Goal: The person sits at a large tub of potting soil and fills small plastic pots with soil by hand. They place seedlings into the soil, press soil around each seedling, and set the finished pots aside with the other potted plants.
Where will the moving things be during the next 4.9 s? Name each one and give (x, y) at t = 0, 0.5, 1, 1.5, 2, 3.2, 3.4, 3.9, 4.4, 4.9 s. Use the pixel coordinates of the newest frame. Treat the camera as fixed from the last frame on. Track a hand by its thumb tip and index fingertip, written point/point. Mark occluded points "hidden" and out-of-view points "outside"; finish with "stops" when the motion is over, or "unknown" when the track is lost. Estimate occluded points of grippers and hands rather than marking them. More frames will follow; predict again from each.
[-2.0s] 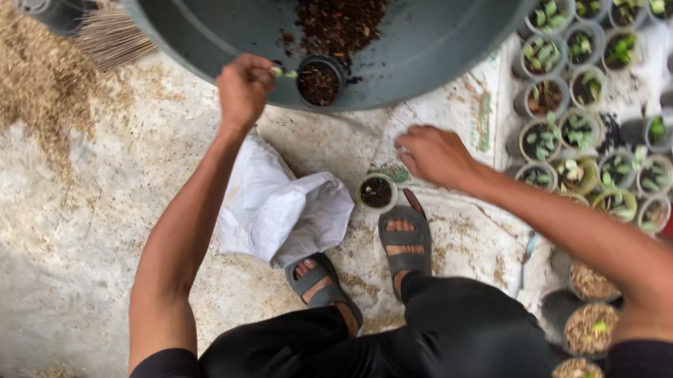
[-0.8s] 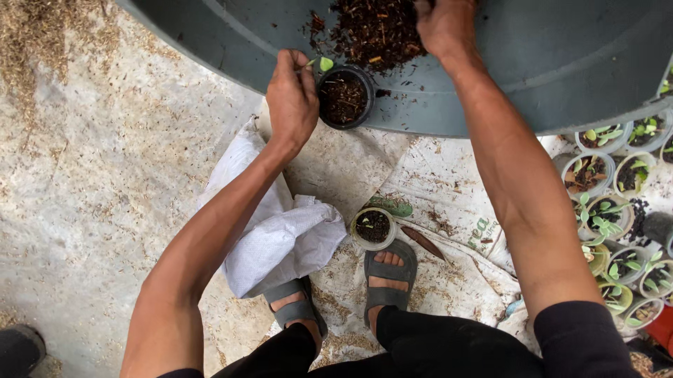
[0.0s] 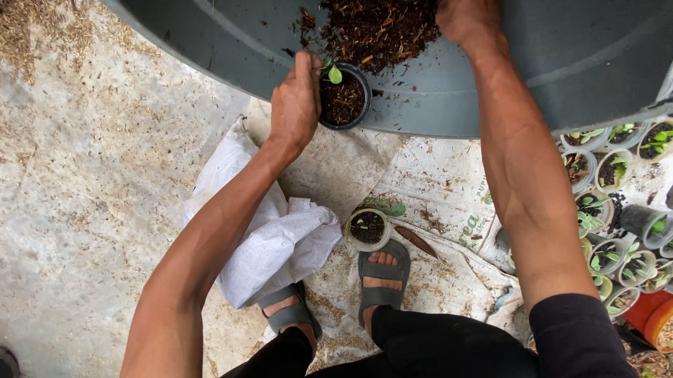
seedling with two pale leaves: (333, 75) (333, 73) (307, 75) (338, 86) (345, 86) (337, 80) (346, 82) (343, 96) (346, 88) (345, 83)
left hand: (313, 72)/(311, 66) (308, 67)/(310, 65) (295, 73)/(296, 71) (325, 87)/(326, 84) (330, 87)/(332, 85) (323, 80)/(325, 77) (334, 81)/(334, 79) (324, 87)/(333, 86) (328, 79)/(330, 75) (326, 77)/(323, 67)
right hand: (437, 12)/(439, 9) (404, 64)/(400, 44) (362, 75)/(355, 68) (389, 47)/(396, 13) (414, 31)/(400, 23) (381, 59)/(377, 13) (392, 60)/(373, 32) (392, 38)/(387, 24) (353, 79)/(341, 54) (357, 51)/(349, 49)

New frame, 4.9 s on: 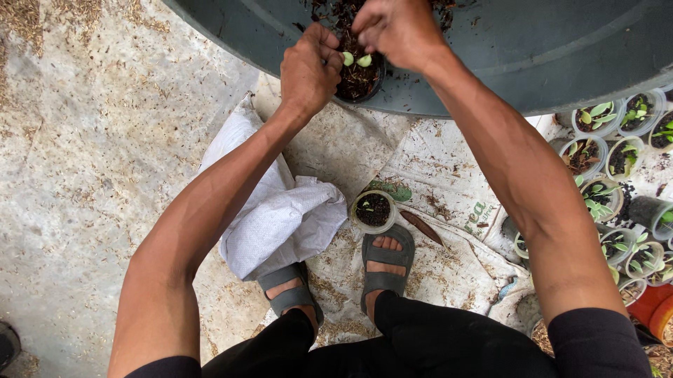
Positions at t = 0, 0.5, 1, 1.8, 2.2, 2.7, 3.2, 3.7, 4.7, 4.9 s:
small black plastic pot: (360, 76) (360, 76) (360, 76) (360, 76) (360, 76) (317, 41) (356, 75) (356, 80) stops
seedling with two pale leaves: (355, 60) (357, 57) (359, 53) (362, 61) (357, 67) (309, 43) (359, 78) (360, 78) (357, 73) (357, 73)
left hand: (336, 54)/(333, 44) (338, 51)/(334, 45) (338, 53)/(337, 42) (348, 56)/(352, 30) (350, 80)/(341, 32) (282, 54)/(288, 35) (331, 73)/(334, 59) (332, 64)/(330, 38) (349, 64)/(342, 60) (348, 63)/(343, 52)
right hand: (368, 29)/(360, 26) (418, 41)/(395, 30) (370, 86)/(367, 78) (365, 59)/(369, 62) (386, 47)/(386, 48) (388, 47)/(381, 25) (410, 22)/(407, 16) (357, 60)/(344, 43) (371, 61)/(367, 50) (363, 55)/(360, 49)

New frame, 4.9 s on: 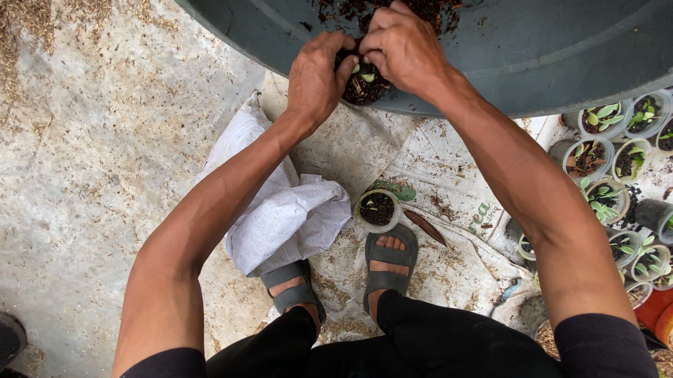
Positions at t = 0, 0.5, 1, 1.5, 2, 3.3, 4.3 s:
seedling with two pale leaves: (362, 72) (358, 76) (365, 76) (372, 59) stops
left hand: (354, 62)/(349, 51) (338, 53)/(339, 40) (333, 85)/(339, 52) (341, 74)/(356, 64) (347, 64)/(350, 56) (341, 66)/(351, 50) (354, 75)/(356, 70)
right hand: (369, 54)/(366, 49) (430, 28)/(430, 14) unknown

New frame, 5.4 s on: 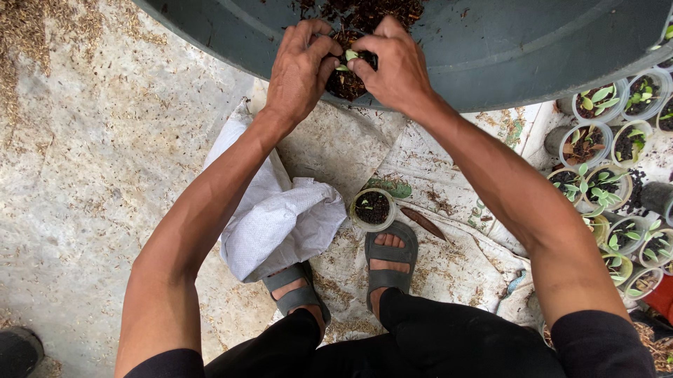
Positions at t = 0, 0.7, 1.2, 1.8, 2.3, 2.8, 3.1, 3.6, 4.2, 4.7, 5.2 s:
seedling with two pale leaves: (348, 60) (351, 59) (348, 63) (346, 61) (348, 77) (350, 73) (351, 67) (350, 71) (347, 76) (349, 70) (349, 67)
left hand: (335, 61)/(336, 51) (339, 71)/(337, 58) (343, 85)/(342, 50) (340, 83)/(332, 50) (325, 57)/(324, 50) (346, 60)/(341, 56) (350, 72)/(350, 55) (349, 76)/(349, 61) (326, 57)/(327, 46) (335, 94)/(317, 57) (346, 92)/(343, 76)
right hand: (356, 65)/(360, 52) (353, 64)/(359, 51) (355, 65)/(359, 50) (396, 59)/(389, 57) (392, 30)/(377, 15) outside (393, 19)/(389, 20) (374, 52)/(366, 49) (418, 38)/(411, 19) (400, 36)/(380, 32) (420, 25)/(415, 36)

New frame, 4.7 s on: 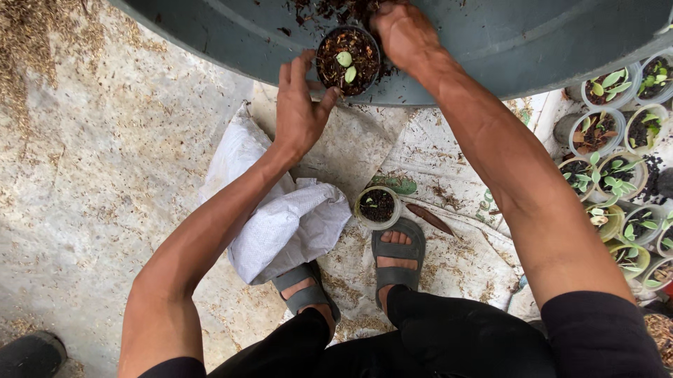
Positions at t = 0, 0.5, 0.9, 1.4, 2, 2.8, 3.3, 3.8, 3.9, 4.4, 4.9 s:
small black plastic pot: (348, 62) (350, 59) (350, 59) (350, 59) (351, 59) (348, 59) (350, 61) (346, 50) (343, 51) (146, 106) (78, 306)
seedling with two pale leaves: (347, 66) (347, 63) (347, 63) (347, 63) (346, 61) (347, 63) (347, 63) (345, 52) (341, 53) (143, 108) (83, 304)
left hand: (334, 91)/(314, 54) (345, 88)/(341, 72) (345, 80)/(339, 71) (345, 83)/(336, 63) (334, 79)/(321, 38) (349, 94)/(304, 47) (334, 70)/(313, 47) (323, 55)/(316, 38) (318, 54)/(313, 37) (137, 127)/(152, 116) (83, 312)/(87, 303)
right hand: (399, 28)/(379, 24) (419, 15)/(414, 27) (382, 74)/(375, 60) (380, 98)/(365, 83) (381, 60)/(384, 21) (405, 70)/(394, 72) (383, 24)/(369, 22) outside outside (383, 95)/(379, 73) (400, 70)/(403, 52)

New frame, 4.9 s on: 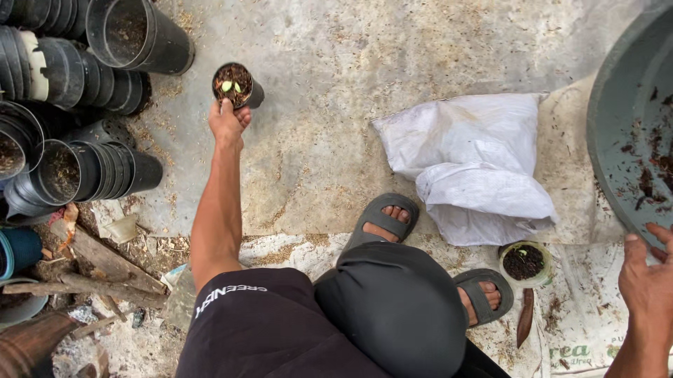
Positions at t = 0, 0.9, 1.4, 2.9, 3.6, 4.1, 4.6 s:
small black plastic pot: (237, 87) (299, 156) (299, 156) (299, 156) (299, 156) hidden hidden
seedling with two pale leaves: (230, 86) (345, 188) hidden hidden hidden hidden hidden
tiny green seedling: (523, 254) (523, 254) (523, 254) (535, 314) (542, 311) (523, 332) (523, 332)
left hand: (226, 91)/(231, 88) (459, 158)/(466, 157) (520, 279)/(524, 282) (538, 295)/(551, 289) (529, 299)/(555, 295) (554, 289)/(575, 300) (504, 217)/(502, 209)
right hand: (632, 241)/(648, 233) (577, 296)/(580, 289) (491, 303)/(499, 303) (501, 301)/(507, 302) (506, 298)/(509, 297) outside outside

